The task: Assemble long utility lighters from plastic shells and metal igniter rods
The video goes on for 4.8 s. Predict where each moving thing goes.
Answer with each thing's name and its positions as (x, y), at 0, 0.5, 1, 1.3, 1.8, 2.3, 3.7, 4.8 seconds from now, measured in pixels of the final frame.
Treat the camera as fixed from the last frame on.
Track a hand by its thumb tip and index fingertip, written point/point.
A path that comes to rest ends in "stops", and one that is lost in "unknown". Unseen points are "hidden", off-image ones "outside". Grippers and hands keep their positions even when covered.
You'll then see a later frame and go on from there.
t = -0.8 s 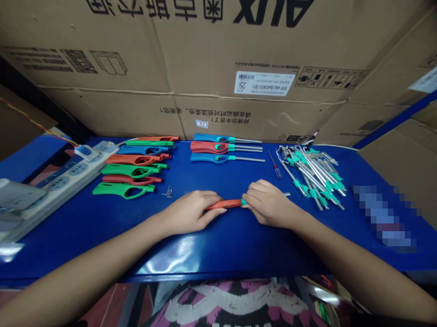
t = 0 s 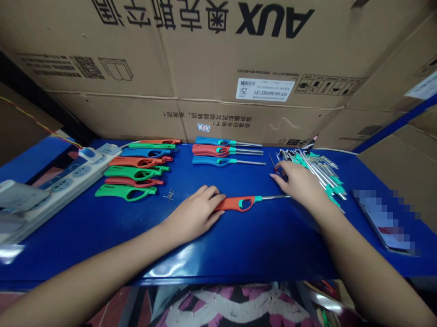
orange utility lighter with metal rod: (240, 203) (238, 207) (234, 211) (235, 205) (239, 204) stops
small red-handled screwdriver: (277, 169) (215, 185) (192, 183) (217, 173) (231, 164) (231, 166) (232, 167) (222, 179)
tiny metal screw: hidden hidden (171, 188) (199, 185) (212, 176) (212, 177) (214, 179) (221, 194)
left hand: (222, 210)/(227, 200) (217, 218)/(227, 211) (220, 220)/(229, 214) (224, 214)/(232, 198) (216, 182)/(213, 178) (213, 180)/(214, 180) (216, 183)/(216, 182) (226, 199)/(226, 199)
right hand: (272, 175)/(274, 172) (228, 183)/(225, 181) (204, 178)/(205, 179) (228, 159)/(227, 165) (242, 148)/(237, 162) (240, 150)/(237, 162) (242, 150)/(240, 162) (230, 177)/(215, 158)

